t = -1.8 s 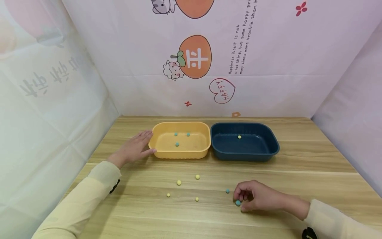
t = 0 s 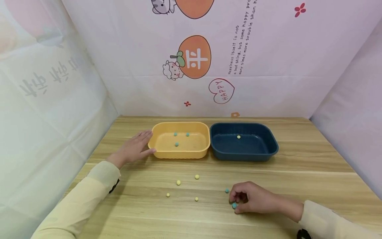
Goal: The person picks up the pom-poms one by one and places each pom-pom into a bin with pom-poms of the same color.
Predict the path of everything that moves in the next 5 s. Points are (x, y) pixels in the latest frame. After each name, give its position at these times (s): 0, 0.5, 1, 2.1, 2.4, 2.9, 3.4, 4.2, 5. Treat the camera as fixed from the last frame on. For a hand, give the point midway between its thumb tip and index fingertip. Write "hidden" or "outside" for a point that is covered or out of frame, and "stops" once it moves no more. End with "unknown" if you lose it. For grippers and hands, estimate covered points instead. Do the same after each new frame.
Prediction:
teal pom-pom: (234, 206) (235, 203) (228, 182) (204, 141) (197, 136) (186, 132) (183, 130) (182, 144) (182, 144)
right hand: (237, 208) (237, 205) (231, 183) (206, 142) (198, 136) (189, 132) (186, 130) (189, 130) (198, 136)

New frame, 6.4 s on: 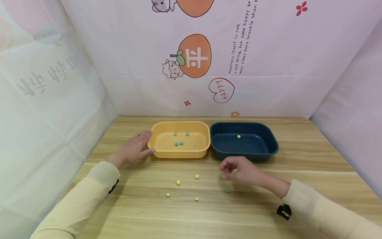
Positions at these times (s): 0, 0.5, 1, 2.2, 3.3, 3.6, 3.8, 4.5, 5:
small teal pom-pom: (227, 191) (227, 191) (227, 191) (228, 189) (200, 138) (190, 134) (187, 133) (185, 132) (187, 144)
right hand: (225, 174) (229, 188) (229, 192) (229, 190) (202, 138) (192, 134) (189, 133) (188, 131) (190, 130)

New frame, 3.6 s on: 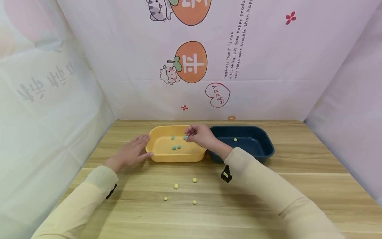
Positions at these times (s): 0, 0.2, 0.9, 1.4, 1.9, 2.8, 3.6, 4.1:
small teal pom-pom: (187, 137) (184, 137) (182, 136) (185, 148) stops
right hand: (189, 137) (186, 136) (185, 135) (187, 133) (188, 132) (199, 153) (236, 152) (262, 148)

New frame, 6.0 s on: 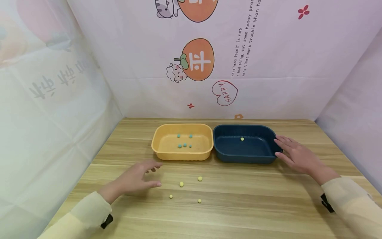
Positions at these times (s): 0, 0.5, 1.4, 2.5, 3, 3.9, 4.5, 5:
small yellow pom-pom: (171, 196) (171, 196) (171, 196) (171, 196) (178, 186) (213, 151) (233, 139) (241, 136)
left hand: (165, 173) (174, 189) (178, 197) (177, 198) (183, 186) (219, 150) (238, 139) (244, 137)

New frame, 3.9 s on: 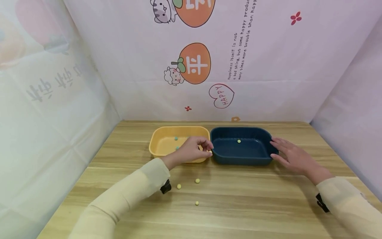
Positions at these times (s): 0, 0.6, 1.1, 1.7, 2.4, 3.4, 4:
small yellow pom-pom: (210, 152) (230, 140) (237, 138) (227, 153) stops
left hand: (216, 152) (235, 141) (240, 139) (240, 138) (238, 136) (217, 153) (196, 170)

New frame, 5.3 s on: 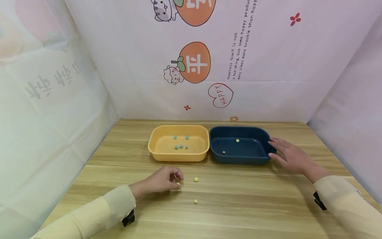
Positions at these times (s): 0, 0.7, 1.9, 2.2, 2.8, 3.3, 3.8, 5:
yellow pom-pom: (178, 185) (178, 185) (180, 180) (184, 174) (197, 163) (208, 153) (219, 145) (228, 132)
left hand: (185, 185) (184, 186) (185, 181) (189, 174) (203, 164) (215, 154) (226, 146) (234, 133)

